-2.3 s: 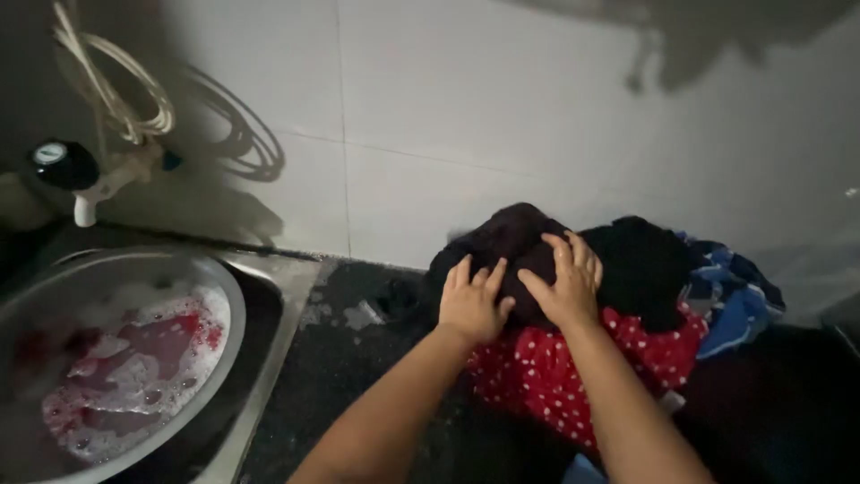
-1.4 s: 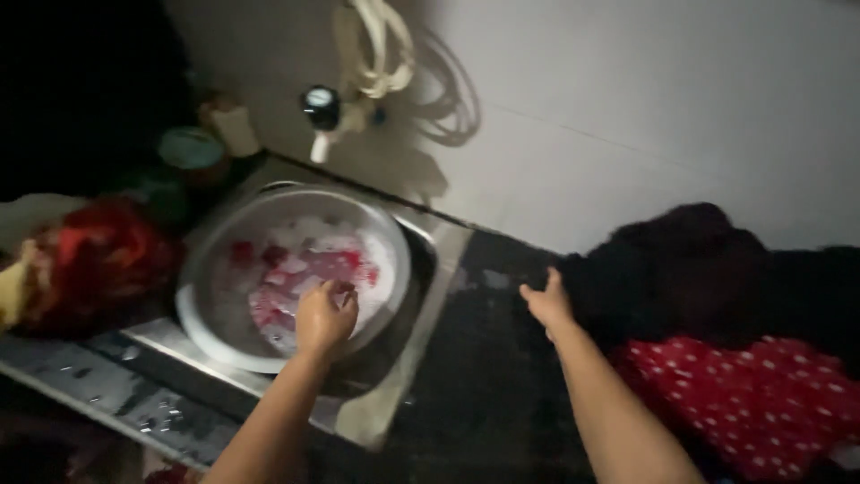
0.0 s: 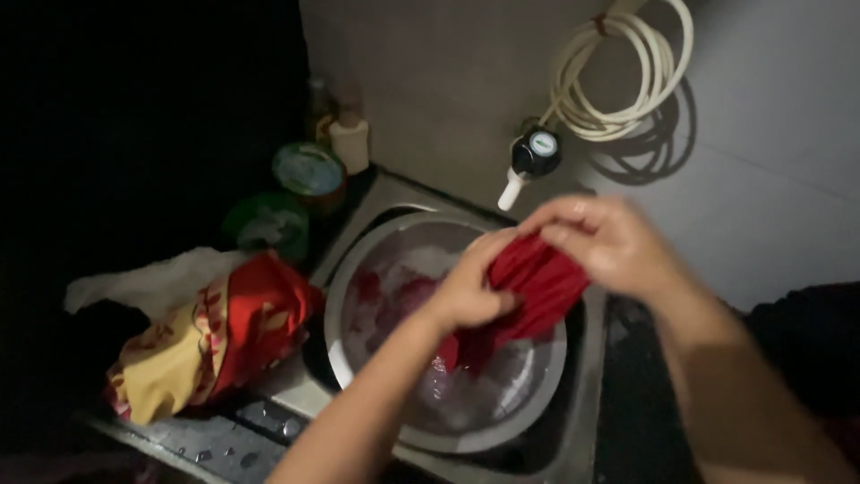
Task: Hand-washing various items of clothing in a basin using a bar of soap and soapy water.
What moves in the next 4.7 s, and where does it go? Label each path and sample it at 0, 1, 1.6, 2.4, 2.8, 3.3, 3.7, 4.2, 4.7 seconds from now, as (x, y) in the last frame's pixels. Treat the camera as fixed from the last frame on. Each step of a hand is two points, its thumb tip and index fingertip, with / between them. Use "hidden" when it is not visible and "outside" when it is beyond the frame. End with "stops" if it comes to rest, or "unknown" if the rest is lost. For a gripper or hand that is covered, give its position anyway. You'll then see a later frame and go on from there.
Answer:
plain red garment: (527, 289) (434, 323) (452, 339) (454, 319) (421, 344) (449, 341) (456, 336) (503, 333) (491, 333)
left hand: (515, 299)/(523, 234) (429, 362)/(429, 341) (458, 299)/(460, 292) (413, 307)/(442, 296) (439, 317)/(461, 316) (440, 315)/(460, 310) (420, 313)/(434, 303) (473, 308)/(469, 294) (459, 310)/(459, 299)
right hand: (545, 232)/(523, 230) (467, 370)/(461, 346) (484, 325)/(478, 312) (492, 296)/(481, 283) (434, 294)/(448, 309) (461, 299)/(462, 309) (611, 400)/(614, 373) outside outside

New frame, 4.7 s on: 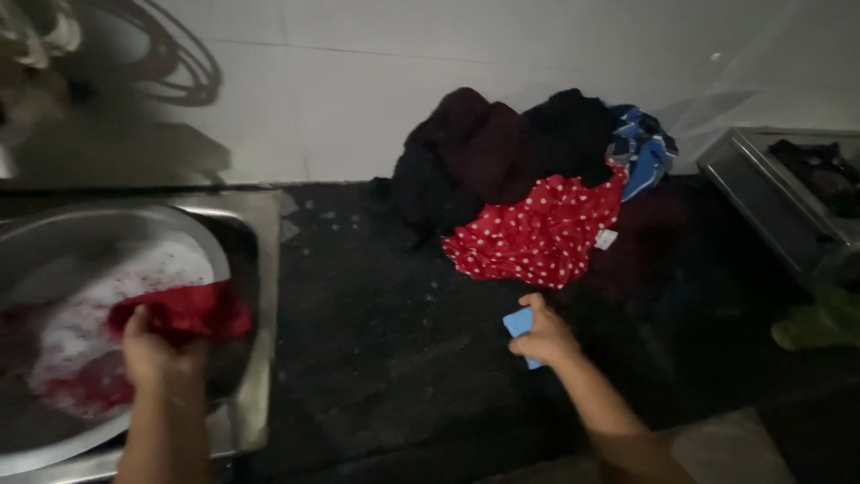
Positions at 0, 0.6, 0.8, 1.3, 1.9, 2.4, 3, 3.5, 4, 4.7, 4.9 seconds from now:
plain red garment: (185, 312) (151, 333) (125, 331) (147, 344) (131, 372) (127, 363) (110, 388) (168, 351) (117, 383) (174, 365) (177, 341)
blue soap bar: (523, 331) (166, 294) (63, 336) (88, 294) outside (68, 300) outside (10, 318) (28, 304) (176, 267) (204, 260)
left hand: (144, 308)/(153, 295) (84, 317)/(137, 291) (79, 318)/(129, 325) (106, 312)/(130, 303) (81, 317)/(114, 301) (104, 288)/(140, 295) (111, 301)/(141, 305) (111, 280)/(135, 297) (89, 275)/(120, 285) (150, 274)/(179, 283) (123, 275)/(114, 287)
right hand: (518, 348)/(527, 300) (168, 297)/(175, 293) (89, 331)/(128, 316) (132, 293)/(149, 295) (23, 350)/(9, 321) (101, 300)/(116, 303) (50, 339)/(43, 308) (172, 292)/(163, 299) (44, 332)/(60, 278) (175, 277)/(162, 285) (191, 254)/(196, 239)

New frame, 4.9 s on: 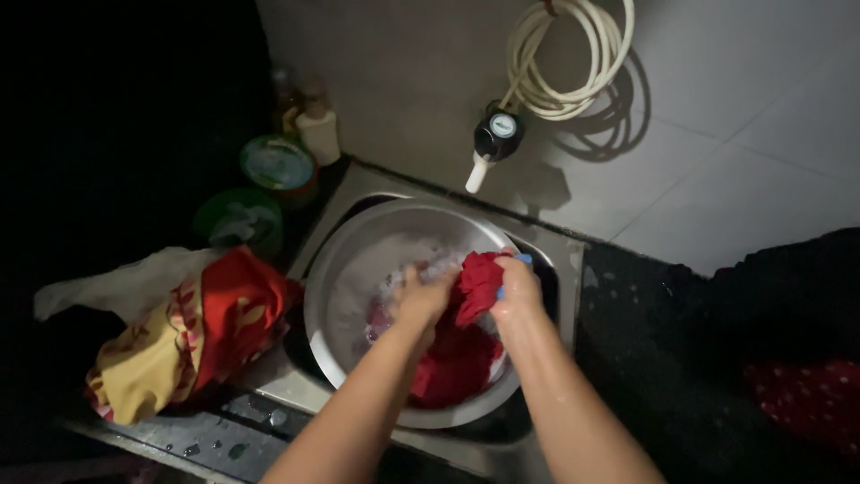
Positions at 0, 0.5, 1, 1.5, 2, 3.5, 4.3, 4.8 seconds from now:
plain red garment: (464, 329) (440, 330) (466, 304) (453, 338) (444, 322) (461, 278) (421, 297) (425, 293)
blue soap bar: (515, 273) (465, 289) hidden hidden hidden (620, 277) stops
left hand: (455, 262)/(435, 264) (429, 277)/(436, 277) (456, 302)/(451, 289) (450, 274)/(455, 280) (437, 276)/(443, 278) (421, 235)/(468, 217) (410, 269)/(435, 266) (422, 255)/(419, 262)
right hand: (496, 260)/(501, 247) (457, 296)/(459, 287) (487, 248)/(487, 237) (472, 250)/(454, 263) (454, 261)/(450, 262) (504, 269)/(492, 269) (450, 344)/(450, 288) (483, 270)/(469, 280)

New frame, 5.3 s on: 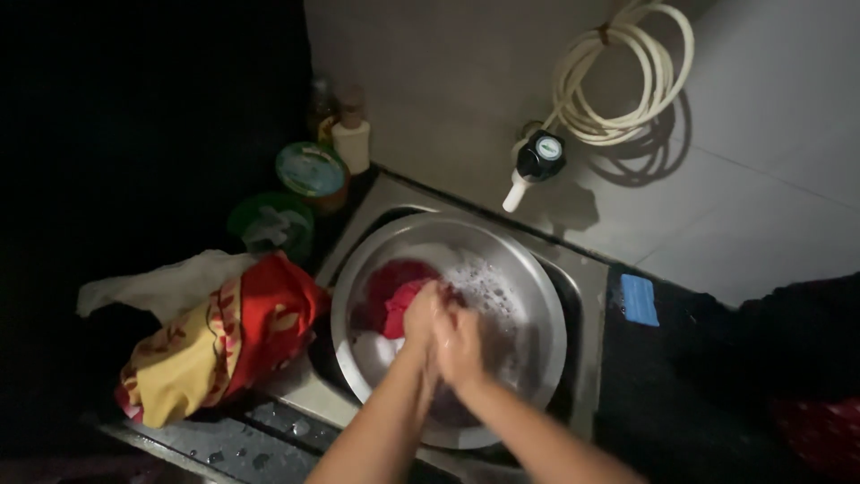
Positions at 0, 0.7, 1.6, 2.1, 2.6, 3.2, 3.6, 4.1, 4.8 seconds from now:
plain red garment: (406, 304) (452, 304) (457, 340) (486, 322) (469, 337) (445, 333) (470, 338) (463, 325) (462, 329)
left hand: (440, 287)/(450, 293) (482, 313)/(483, 312) (451, 294)/(461, 293) (505, 306)/(502, 303) (456, 299)/(458, 285) (448, 285)/(441, 273) (464, 276)/(460, 285) (454, 265)/(464, 275) (459, 372)/(461, 286)
right hand: (436, 304)/(437, 320) (483, 290)/(475, 269) (473, 279)/(466, 295) (496, 277)/(490, 268) (484, 266)/(471, 289) (465, 298)/(454, 301) (479, 264)/(476, 263) (485, 258)/(477, 280) (485, 324)/(480, 289)

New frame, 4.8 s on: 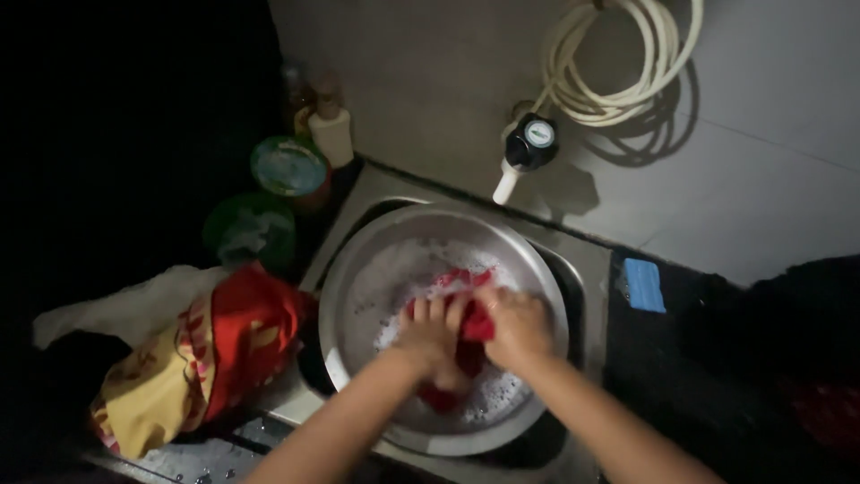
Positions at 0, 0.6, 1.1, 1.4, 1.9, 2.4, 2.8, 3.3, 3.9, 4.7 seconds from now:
plain red garment: (464, 336) (455, 304) (505, 254) (596, 94) (496, 276) (437, 314) (452, 292) (426, 299) (457, 320) (437, 336)
left hand: (463, 384)/(461, 290) (433, 374)/(426, 342) (425, 340)/(407, 317) (459, 283)/(481, 319) (419, 278)/(406, 266) (436, 350)/(424, 326) (427, 290)/(450, 304) (434, 304)/(447, 294) (470, 328)/(469, 316) (425, 269)/(428, 284)
right hand: (488, 329)/(481, 293) (461, 346)/(469, 322) (591, 169)/(573, 174) outside (537, 226)/(539, 215) (444, 348)/(441, 306) (468, 297)/(465, 291) (429, 280)/(441, 287) (459, 284)/(449, 291) (449, 291)/(437, 288)

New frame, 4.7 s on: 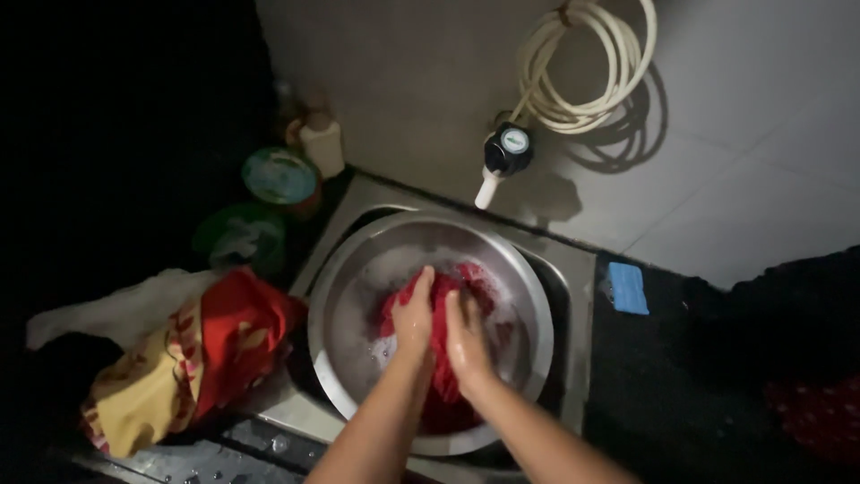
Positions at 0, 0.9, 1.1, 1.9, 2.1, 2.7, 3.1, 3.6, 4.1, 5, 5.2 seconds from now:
plain red garment: (439, 336) (460, 337) (448, 347) (459, 363) (443, 367) (437, 284) (444, 285) (452, 247) (433, 319) (472, 290) (472, 242)
left hand: (427, 272)/(430, 287) (437, 276)/(446, 279) (444, 285)/(447, 288) (436, 298)/(448, 292) (419, 281)/(438, 289) (404, 161)/(409, 179) (348, 212)/(363, 215) (407, 272)/(405, 282) (447, 367)/(437, 325) (458, 385)/(424, 275) (481, 362)/(421, 267)
right hand: (451, 292)/(439, 290) (464, 269)/(456, 283) (474, 296)/(456, 292) (447, 285)/(453, 284) (439, 295)/(441, 288) (420, 373)/(416, 342) (464, 286)/(482, 250) (488, 244)/(500, 130) (454, 351)/(446, 298) (483, 280)/(472, 242) (489, 221)/(476, 160)

